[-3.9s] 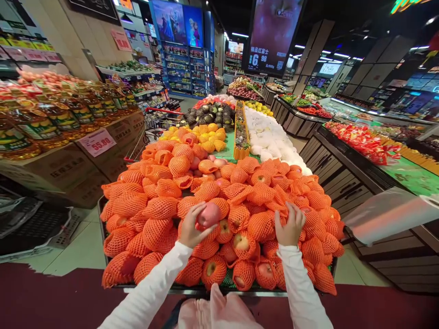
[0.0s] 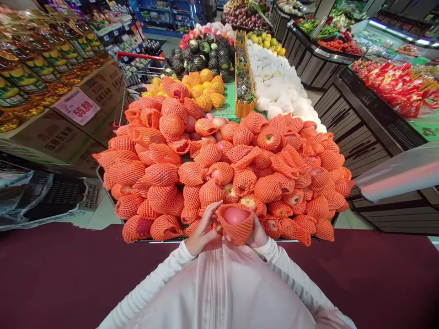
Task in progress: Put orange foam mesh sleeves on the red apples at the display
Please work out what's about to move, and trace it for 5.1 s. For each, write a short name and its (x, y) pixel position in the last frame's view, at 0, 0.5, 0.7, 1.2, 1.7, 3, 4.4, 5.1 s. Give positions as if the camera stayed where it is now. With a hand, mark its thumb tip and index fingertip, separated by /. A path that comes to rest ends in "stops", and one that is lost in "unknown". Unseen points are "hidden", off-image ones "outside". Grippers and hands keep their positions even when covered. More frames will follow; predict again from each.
pinkish-red apple: (235, 218) (218, 205) (232, 182) hidden hidden hidden hidden hidden
orange foam mesh sleeve: (236, 227) (218, 206) (233, 185) hidden hidden hidden hidden hidden
apple in orange mesh sleeve: (205, 127) (205, 127) (205, 127) (205, 127) (205, 127) (231, 116) (254, 158) (254, 158)
orange foam mesh sleeve: hidden hidden hidden hidden (269, 189) (278, 185) (266, 196) (238, 228)
left hand: (222, 233)/(224, 207) (218, 212)/(215, 198) (241, 196)/(223, 171) (256, 184)/(264, 164) (243, 164)/(243, 163) (237, 128)/(229, 107) unknown
right hand: (248, 208)/(226, 214) (236, 218)/(233, 214) (269, 199)/(265, 201) (284, 210)/(281, 210) (273, 196)/(270, 193) (273, 193)/(281, 185) (262, 209)/(269, 186) (236, 235)/(244, 211)

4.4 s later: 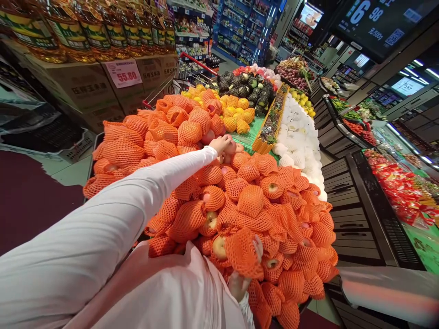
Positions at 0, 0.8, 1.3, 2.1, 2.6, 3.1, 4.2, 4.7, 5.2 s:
pinkish-red apple: hidden (201, 250) (191, 256) (191, 256) (191, 256) hidden hidden (196, 298) (187, 304)
orange foam mesh sleeve: (244, 253) (197, 274) (192, 302) outside (174, 320) (188, 256) (179, 299) (196, 296) (189, 297)
right hand: (232, 268)/(252, 242) (189, 283)/(213, 255) (176, 328)/(210, 285) (188, 318)/(193, 307) (202, 303)/(191, 288) (212, 250)/(213, 246) unknown

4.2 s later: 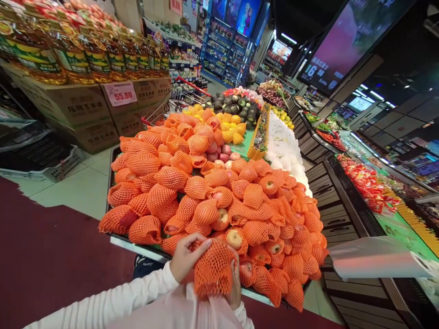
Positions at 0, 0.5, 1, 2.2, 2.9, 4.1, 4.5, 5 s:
pinkish-red apple: hidden (222, 273) (214, 279) (217, 269) (237, 265) (208, 242) (215, 240) (215, 240)
orange foam mesh sleeve: (213, 269) (221, 271) (215, 273) (217, 270) (237, 266) (208, 245) (216, 239) (216, 239)
left hand: (210, 239)/(206, 247) (218, 247)/(215, 254) (212, 252)/(222, 255) (209, 251)/(227, 265) (213, 261)/(222, 273) (209, 253)/(224, 239) (226, 164)/(224, 163) (227, 166)/(221, 162)

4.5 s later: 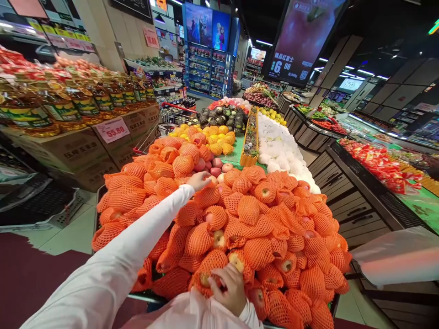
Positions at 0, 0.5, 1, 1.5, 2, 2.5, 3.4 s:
pale yellow-pink apple: hidden hidden (218, 169) (223, 242) stops
orange foam mesh sleeve: hidden hidden hidden (283, 215) (292, 222) (224, 326) outside
left hand: (213, 182)/(212, 181) (218, 182)/(211, 178) (222, 180)/(213, 167) (222, 257)/(224, 232) (200, 287)/(207, 264) outside/(223, 313) outside

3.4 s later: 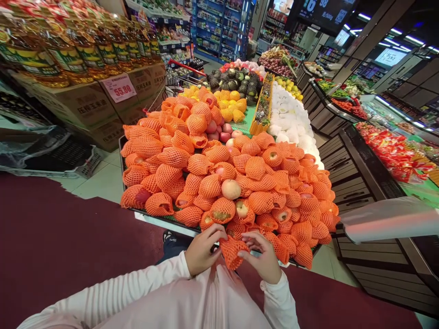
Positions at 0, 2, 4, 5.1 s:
pale yellow-pink apple: (231, 189) (231, 189) hidden (234, 212)
orange foam mesh sleeve: (233, 251) (236, 239) (233, 220) (234, 209)
left hand: (217, 246)/(227, 242) (218, 239)/(225, 233) (229, 208)/(231, 216) (231, 223)/(235, 190)
right hand: (238, 252)/(241, 238) (255, 218)/(237, 220) unknown

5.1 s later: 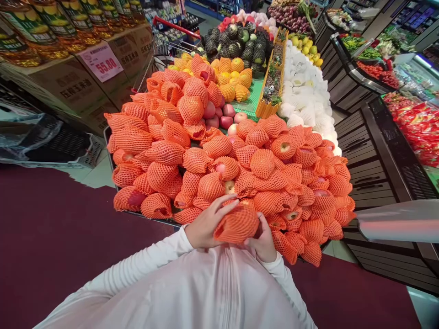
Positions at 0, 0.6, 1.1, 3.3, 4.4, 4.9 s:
pale yellow-pink apple: (237, 224) (226, 182) hidden hidden hidden hidden
orange foam mesh sleeve: (237, 224) (226, 178) (238, 192) hidden hidden hidden
orange foam mesh sleeve: hidden hidden hidden hidden (262, 239) (247, 261)
left hand: (234, 238)/(238, 202) (233, 194)/(224, 169) (233, 206)/(245, 182) (246, 181)/(250, 162) (237, 243)/(248, 235) (230, 258)/(249, 232)

